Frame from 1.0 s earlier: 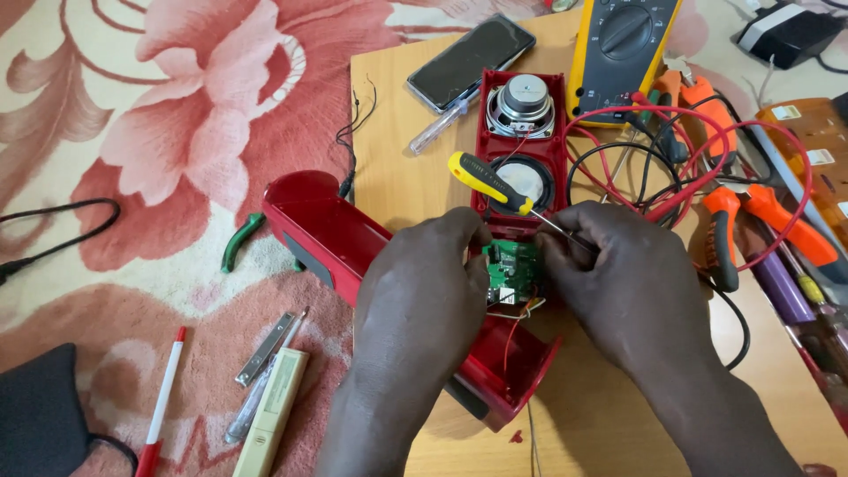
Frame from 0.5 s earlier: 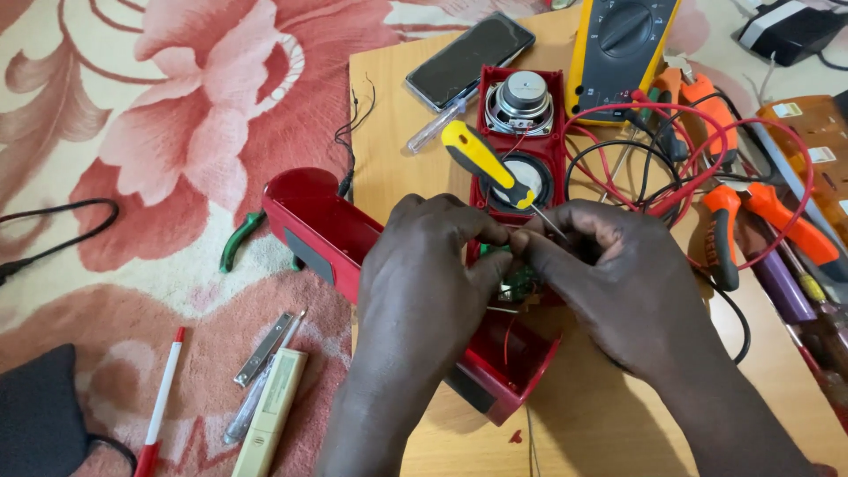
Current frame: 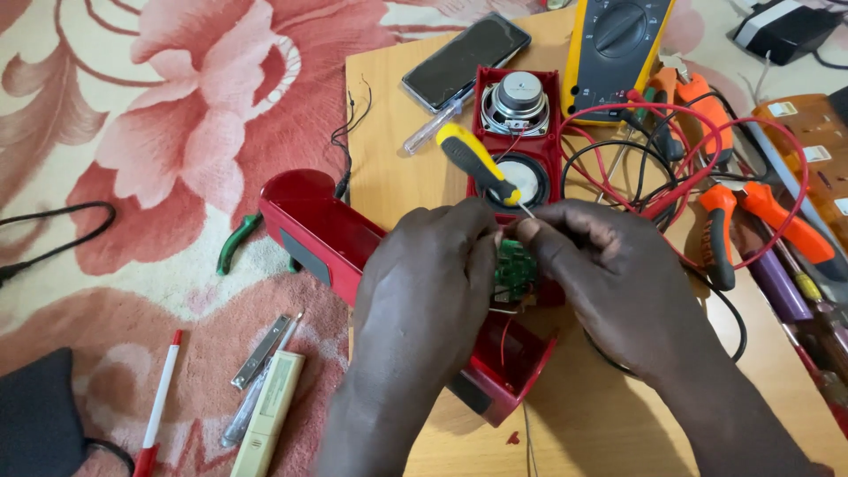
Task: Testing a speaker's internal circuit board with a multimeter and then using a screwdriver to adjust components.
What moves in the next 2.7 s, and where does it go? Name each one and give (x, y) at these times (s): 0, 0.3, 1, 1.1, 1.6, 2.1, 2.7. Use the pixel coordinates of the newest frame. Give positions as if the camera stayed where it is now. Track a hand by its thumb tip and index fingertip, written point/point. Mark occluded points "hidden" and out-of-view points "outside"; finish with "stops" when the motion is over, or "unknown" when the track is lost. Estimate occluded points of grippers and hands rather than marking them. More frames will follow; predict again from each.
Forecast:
yellow and black screwdriver: (501, 187) (713, 106) (691, 99) (698, 99) (664, 116) (683, 109) (706, 99)
left hand: (481, 238)/(479, 253) (464, 218)/(467, 244) (466, 229)/(466, 249) stops
right hand: (530, 227)/(510, 239) (620, 163)/(618, 161) (608, 168)/(625, 163) (622, 165)/(640, 160) (602, 178)/(620, 173) (617, 169)/(634, 164) (638, 157)/(649, 159)

